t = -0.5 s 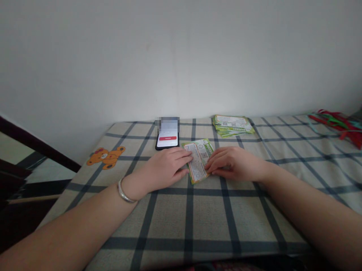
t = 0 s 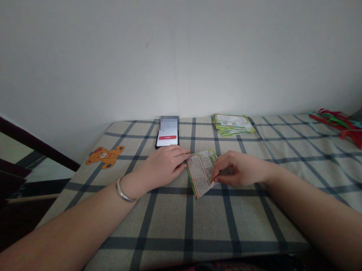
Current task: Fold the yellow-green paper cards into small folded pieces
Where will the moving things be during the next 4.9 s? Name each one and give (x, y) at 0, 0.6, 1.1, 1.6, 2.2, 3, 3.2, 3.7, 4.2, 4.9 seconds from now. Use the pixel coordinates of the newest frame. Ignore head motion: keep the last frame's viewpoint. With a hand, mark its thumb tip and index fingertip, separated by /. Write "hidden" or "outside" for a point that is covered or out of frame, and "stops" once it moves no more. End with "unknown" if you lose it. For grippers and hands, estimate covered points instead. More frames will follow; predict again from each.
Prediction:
yellow-green printed paper card: (202, 172) (201, 166) (202, 164) (204, 164) (202, 164) (201, 164) (201, 165) (201, 167) (202, 165) (198, 160)
left hand: (187, 164)/(192, 157) (190, 165)/(194, 159) (192, 163)/(195, 160) (192, 169)/(196, 161) (187, 167)/(186, 156) (188, 163)/(186, 158) (187, 165)/(186, 159) (188, 163)/(189, 157) (188, 159)/(188, 154) (185, 154)/(186, 151)
right hand: (217, 180)/(212, 186) (207, 164)/(207, 165) (203, 156)/(208, 157) (206, 154)/(206, 152) (205, 160)/(206, 151) (203, 159)/(203, 151) (203, 160)/(202, 152) (205, 159)/(205, 157) (205, 157)/(204, 155) (207, 155)/(207, 148)

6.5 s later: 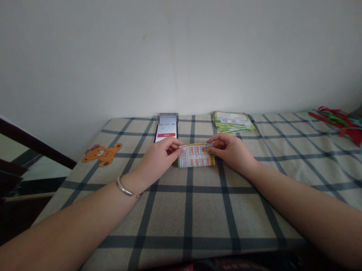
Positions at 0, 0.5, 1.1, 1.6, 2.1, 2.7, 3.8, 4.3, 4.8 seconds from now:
left hand: (183, 149)/(183, 147) (183, 154)/(184, 153) (184, 155)/(183, 153) (183, 156)/(185, 156) (185, 160)/(183, 160) (187, 163)/(185, 159) (186, 165)/(190, 165) (184, 168)/(193, 176) (186, 169)/(192, 174)
right hand: (206, 150)/(207, 145) (206, 153)/(206, 153) (206, 153)/(206, 152) (205, 155)/(204, 156) (204, 160)/(204, 156) (202, 163)/(197, 167) (202, 171)/(193, 172) (204, 173)/(195, 174) (202, 174)/(195, 174)

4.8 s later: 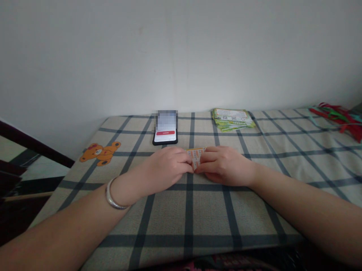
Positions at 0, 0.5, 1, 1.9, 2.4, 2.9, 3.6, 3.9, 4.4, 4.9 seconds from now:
left hand: (186, 168)/(192, 173) (188, 171)/(195, 173) (186, 171)/(194, 172) (184, 171)/(193, 173) (185, 171)/(194, 173) (184, 171)/(193, 173) (188, 167)/(194, 168) (190, 165)/(195, 167) (186, 169)/(193, 168) (177, 166)/(186, 170)
right hand: (202, 173)/(196, 174) (202, 173)/(200, 174) (206, 171)/(205, 175) (215, 170)/(213, 175) (224, 167)/(222, 175) (225, 168)/(221, 173) (207, 168)/(198, 170) stops

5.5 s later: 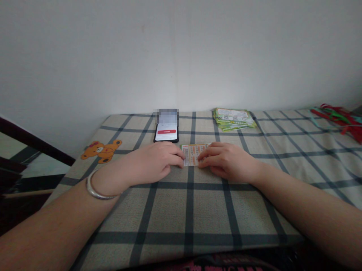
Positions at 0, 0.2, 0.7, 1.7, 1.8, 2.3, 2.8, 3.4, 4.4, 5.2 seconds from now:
left hand: (168, 163)/(184, 171) (169, 163)/(183, 171) (170, 167)/(180, 172) (170, 162)/(187, 169) (169, 162)/(186, 170) (167, 162)/(179, 171) (172, 164)/(179, 170) (180, 165)/(182, 163) (180, 162)/(184, 161) (180, 160)/(184, 160)
right hand: (209, 167)/(199, 170) (209, 167)/(199, 170) (208, 167)/(200, 169) (211, 168)/(204, 171) (213, 168)/(206, 172) (221, 165)/(216, 172) (225, 163)/(219, 170) (214, 165)/(209, 162) stops

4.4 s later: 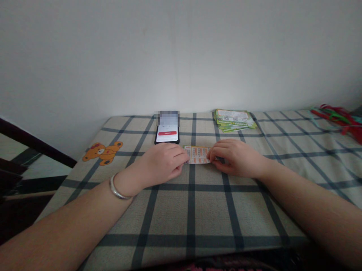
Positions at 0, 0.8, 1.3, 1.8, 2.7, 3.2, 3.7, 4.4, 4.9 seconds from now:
left hand: (182, 164)/(186, 162) (182, 162)/(185, 161) (183, 161)/(184, 162) (186, 158)/(189, 156) (189, 157)/(197, 149) (196, 159)/(196, 152) (192, 153)/(192, 153) (191, 154)/(192, 152) (190, 151)/(190, 150)
right hand: (215, 164)/(211, 162) (218, 165)/(211, 163) (214, 165)/(208, 165) (209, 165)/(205, 165) (206, 155)/(204, 152) (206, 155)/(205, 154) (205, 153)/(205, 147) (203, 153)/(207, 154) (202, 154)/(204, 151)

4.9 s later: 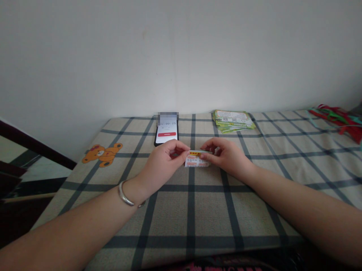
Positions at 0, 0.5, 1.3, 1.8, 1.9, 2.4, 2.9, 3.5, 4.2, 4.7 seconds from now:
yellow-green printed paper card: (196, 159) (197, 157) (198, 158) (197, 160) (197, 161) (200, 148) (199, 150) (198, 153) stops
right hand: (201, 156)/(203, 152) (202, 151)/(209, 152) (200, 154)/(206, 153) (202, 156)/(202, 155) (202, 157)/(203, 158) (206, 147)/(210, 150) (204, 150)/(208, 152) stops

